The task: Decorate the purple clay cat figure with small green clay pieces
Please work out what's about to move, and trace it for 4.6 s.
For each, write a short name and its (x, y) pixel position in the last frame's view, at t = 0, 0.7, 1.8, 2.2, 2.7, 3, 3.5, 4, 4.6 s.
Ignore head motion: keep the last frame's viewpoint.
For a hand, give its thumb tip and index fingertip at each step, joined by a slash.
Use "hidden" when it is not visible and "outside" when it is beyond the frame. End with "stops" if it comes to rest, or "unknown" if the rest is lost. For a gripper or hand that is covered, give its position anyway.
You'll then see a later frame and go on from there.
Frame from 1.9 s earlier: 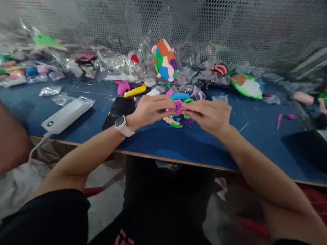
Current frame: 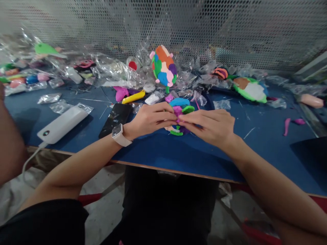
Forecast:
left hand: (177, 123)/(176, 120) (174, 124)/(181, 120) (170, 128)/(175, 126) (180, 136)/(178, 133) (181, 143)/(179, 139) (180, 144)/(186, 138) (164, 108)/(153, 105) (171, 131)/(169, 99) (170, 133)/(171, 105)
right hand: (182, 122)/(178, 119) (189, 136)/(182, 137) (182, 134)/(179, 136) (184, 133)/(181, 133) (180, 139)/(181, 139) (183, 138)/(184, 135) (202, 112)/(203, 112) (194, 118)/(196, 116) (201, 116)/(193, 111)

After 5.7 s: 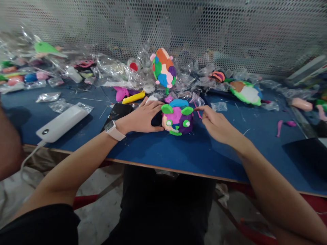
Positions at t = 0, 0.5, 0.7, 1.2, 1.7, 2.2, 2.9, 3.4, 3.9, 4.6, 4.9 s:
green clay lump: hidden (149, 114) (149, 113) (147, 110) (144, 106) (142, 102) hidden hidden (153, 113) stops
small magenta clay bit: (215, 123) (215, 123) (215, 123) (215, 123) (215, 123) (215, 123) hidden hidden hidden (199, 118) (181, 136)
left hand: (165, 130)/(168, 108) (154, 115)/(156, 111) (154, 112)/(155, 110) (149, 102)/(151, 103) (141, 100)/(139, 94) (146, 104)/(146, 103) (157, 110)/(158, 109) (155, 113)/(158, 110) (158, 116)/(161, 108) (159, 108)/(160, 106) (182, 152)/(175, 144)
right hand: (204, 117)/(193, 110) (201, 116)/(196, 113) (204, 116)/(195, 112) (204, 116)/(195, 113) (202, 113)/(203, 108) (208, 109)/(209, 109) (213, 123)/(217, 121) (212, 124)/(215, 122) (216, 122)/(221, 121) (200, 121)/(199, 120) (180, 138)/(179, 135)

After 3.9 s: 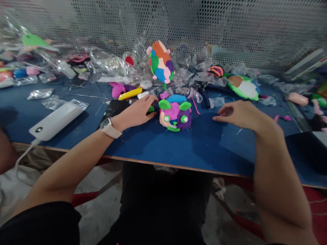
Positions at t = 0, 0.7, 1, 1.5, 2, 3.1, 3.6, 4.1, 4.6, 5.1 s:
small magenta clay bit: hidden (196, 113) (177, 131) (181, 131) (186, 132) (184, 131) (194, 120) (206, 109) (204, 110) (201, 111)
left hand: (155, 112)/(158, 104) (156, 103)/(157, 102) (179, 148)/(172, 140) (175, 140)/(174, 139) (181, 142)/(179, 137) (176, 139)/(182, 138) (176, 141)/(181, 140) (182, 151)/(185, 151) (179, 141)/(185, 142) (178, 141)/(177, 140)
right hand: (213, 118)/(219, 117) (198, 117)/(196, 116) (178, 134)/(176, 131) (177, 141)/(182, 135) (181, 142)/(187, 137) (181, 138)/(179, 134) (181, 137)/(180, 135) (209, 114)/(206, 109) (199, 110)/(196, 103) (189, 123)/(189, 119)

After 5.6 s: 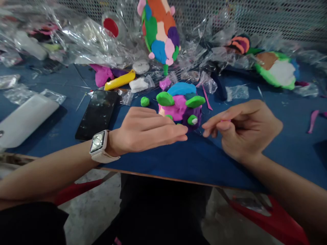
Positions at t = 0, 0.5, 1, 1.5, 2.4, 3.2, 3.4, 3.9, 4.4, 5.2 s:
green clay lump: (145, 101) (145, 101) (145, 101) (145, 101) (145, 101) (145, 101) (145, 97) (145, 86) (195, 153) (181, 162)
small magenta clay bit: (225, 120) (198, 142) (189, 158) hidden hidden (196, 153) (189, 154) (213, 112) (216, 109) (216, 109)
left hand: (180, 141)/(186, 136) (186, 151)/(185, 148) (182, 163)/(184, 165) (185, 162)/(178, 160) (186, 160)/(191, 164) (183, 161)/(182, 159) (159, 114)/(158, 117) (148, 92)/(143, 84) (188, 161)/(192, 150) (188, 174)/(184, 172)
right hand: (211, 123)/(219, 120) (192, 149)/(196, 144) (182, 166)/(189, 158) (183, 167)/(181, 157) (185, 167)/(192, 158) (186, 161)/(189, 152) (187, 159)/(189, 156) (212, 114)/(212, 113) (192, 163)/(190, 161) (196, 170)/(196, 173)

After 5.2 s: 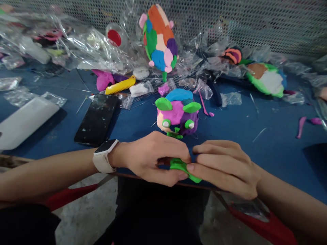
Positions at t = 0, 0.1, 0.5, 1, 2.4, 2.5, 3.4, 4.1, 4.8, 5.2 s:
green clay lump: (178, 165) (168, 161) (152, 128) (141, 103) hidden hidden hidden (136, 118) stops
small flat green clay piece: (194, 177) (224, 173) (227, 115) (222, 115) (215, 87) (206, 101) (195, 102) (196, 104) stops
left hand: (185, 177)/(181, 175) (176, 165)/(170, 172) (162, 143)/(155, 140) (144, 103)/(140, 102) (206, 95)/(204, 96) (200, 104)/(196, 104) (186, 103)/(186, 104) (187, 108)/(184, 105) (187, 107)/(185, 104) (190, 108)/(192, 103)
right hand: (193, 173)/(192, 176) (201, 166)/(205, 164) (232, 113)/(221, 111) (215, 117)/(213, 110) (201, 102)/(220, 88) (199, 102)/(210, 97) (197, 105)/(199, 101) (201, 105)/(199, 98) (204, 106)/(202, 103) (198, 107)/(200, 104)

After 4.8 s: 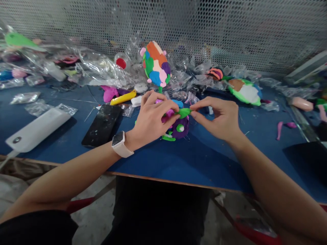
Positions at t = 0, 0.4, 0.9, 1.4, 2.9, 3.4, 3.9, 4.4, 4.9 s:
right hand: (191, 112)/(189, 110) (187, 113)/(188, 111) (187, 113)/(187, 111) (184, 116)/(187, 111) (182, 112)/(185, 113) (181, 113)/(182, 112) (185, 113)/(186, 109) (186, 115)/(186, 111) (189, 114)/(188, 109)

